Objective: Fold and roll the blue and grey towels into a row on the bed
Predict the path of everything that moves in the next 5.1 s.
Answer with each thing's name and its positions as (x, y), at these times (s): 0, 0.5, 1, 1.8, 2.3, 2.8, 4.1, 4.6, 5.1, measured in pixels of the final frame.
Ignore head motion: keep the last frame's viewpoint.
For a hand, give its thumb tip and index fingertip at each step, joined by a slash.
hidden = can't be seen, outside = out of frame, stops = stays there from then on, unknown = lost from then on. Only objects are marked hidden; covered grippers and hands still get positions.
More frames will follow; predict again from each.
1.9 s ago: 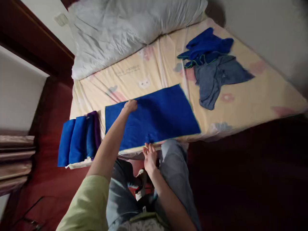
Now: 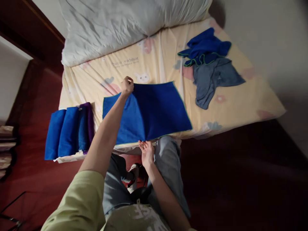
blue towel with green trim: (143, 116) (132, 119) (48, 194) outside outside outside (125, 123) (129, 124) (126, 123)
left hand: (133, 81)/(134, 80) (29, 38)/(29, 39) unknown
right hand: (146, 140)/(146, 142) (201, 138)/(191, 130) unknown

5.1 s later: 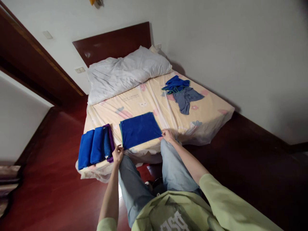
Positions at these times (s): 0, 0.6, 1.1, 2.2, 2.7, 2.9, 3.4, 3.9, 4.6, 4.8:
left hand: (123, 148)/(122, 145) (122, 152)/(124, 150) (125, 150)/(123, 146) (122, 125)/(120, 125) (119, 123)/(118, 122) (130, 127)/(128, 122) (136, 142)/(134, 136) (125, 155)/(126, 151) (126, 154)/(128, 147) (126, 153)/(129, 148)
right hand: (163, 134)/(161, 132) (166, 133)/(163, 132) (163, 134)/(163, 134) (152, 114)/(152, 115) (152, 111)/(152, 111) (146, 119)/(145, 115) (152, 129)/(151, 124) (165, 136)/(161, 134) (163, 137)/(159, 134) (162, 138)/(158, 135)

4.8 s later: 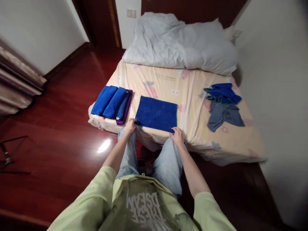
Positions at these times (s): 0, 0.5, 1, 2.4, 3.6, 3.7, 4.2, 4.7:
left hand: (134, 124)/(138, 121) (134, 124)/(139, 122) (135, 121)/(138, 120) (135, 117)/(136, 117) (135, 117)/(136, 115) (136, 117)/(137, 115) (138, 124)/(141, 119) (135, 123)/(140, 117)
right hand: (172, 133)/(170, 128) (175, 133)/(172, 130) (177, 131)/(174, 127) (179, 126)/(178, 126) (178, 126)/(177, 125) (178, 126)/(177, 125) (173, 132)/(173, 126) (173, 131)/(173, 124)

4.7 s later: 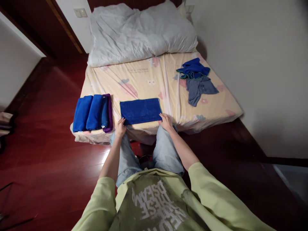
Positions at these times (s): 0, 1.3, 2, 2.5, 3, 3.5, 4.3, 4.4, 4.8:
left hand: (123, 126)/(126, 118) (120, 123)/(122, 120) (117, 120)/(117, 119) (118, 120)/(118, 119) (118, 121)/(118, 120) (121, 122)/(122, 119) (122, 126)/(126, 119) (122, 126)/(126, 119) (121, 127)/(124, 121)

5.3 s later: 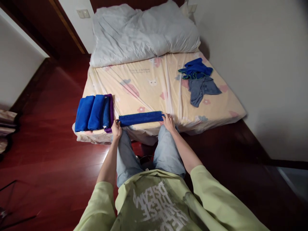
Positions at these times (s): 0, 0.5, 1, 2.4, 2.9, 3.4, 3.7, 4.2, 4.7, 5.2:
blue towel with green trim: (141, 118) (141, 119) (141, 118) (141, 115) (140, 112) (141, 112) (141, 112) (127, 110) (119, 112) (117, 110)
left hand: (119, 122)/(119, 120) (120, 121)/(120, 119) (120, 121)/(120, 119) (121, 117)/(120, 113) (122, 113)/(120, 110) (125, 118)/(125, 114) (122, 117)/(124, 116) (123, 131)/(126, 129) (119, 129)/(122, 128) (125, 128)/(124, 125)
right hand: (163, 116)/(161, 114) (162, 116)/(162, 114) (161, 117)/(161, 114) (161, 114)/(159, 111) (159, 109)/(161, 107) (157, 114)/(156, 111) (158, 112)/(158, 112) (130, 91)/(128, 92) (113, 96)/(113, 97) (131, 107)/(126, 103)

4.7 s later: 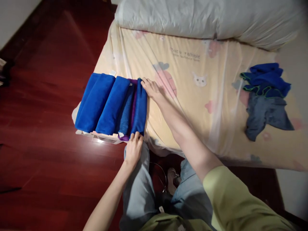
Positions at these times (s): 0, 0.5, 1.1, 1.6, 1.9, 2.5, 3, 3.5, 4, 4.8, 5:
grey towel: (266, 114) (266, 114) (267, 110) (277, 126) (259, 158) (238, 192) (214, 186) (215, 203) (221, 202) (184, 176) (180, 170)
left hand: (139, 140)/(144, 138) (150, 142)/(148, 136) (153, 145)/(143, 138) (154, 146)/(144, 145) (185, 192)/(196, 179) outside outside outside outside outside outside
right hand: (141, 83)/(139, 83) (164, 110)/(159, 101) (248, 138)/(245, 134) (255, 163)/(247, 160) (212, 206)/(210, 208) outside outside/(195, 230) outside outside (201, 193)/(202, 181) (195, 183)/(191, 172)

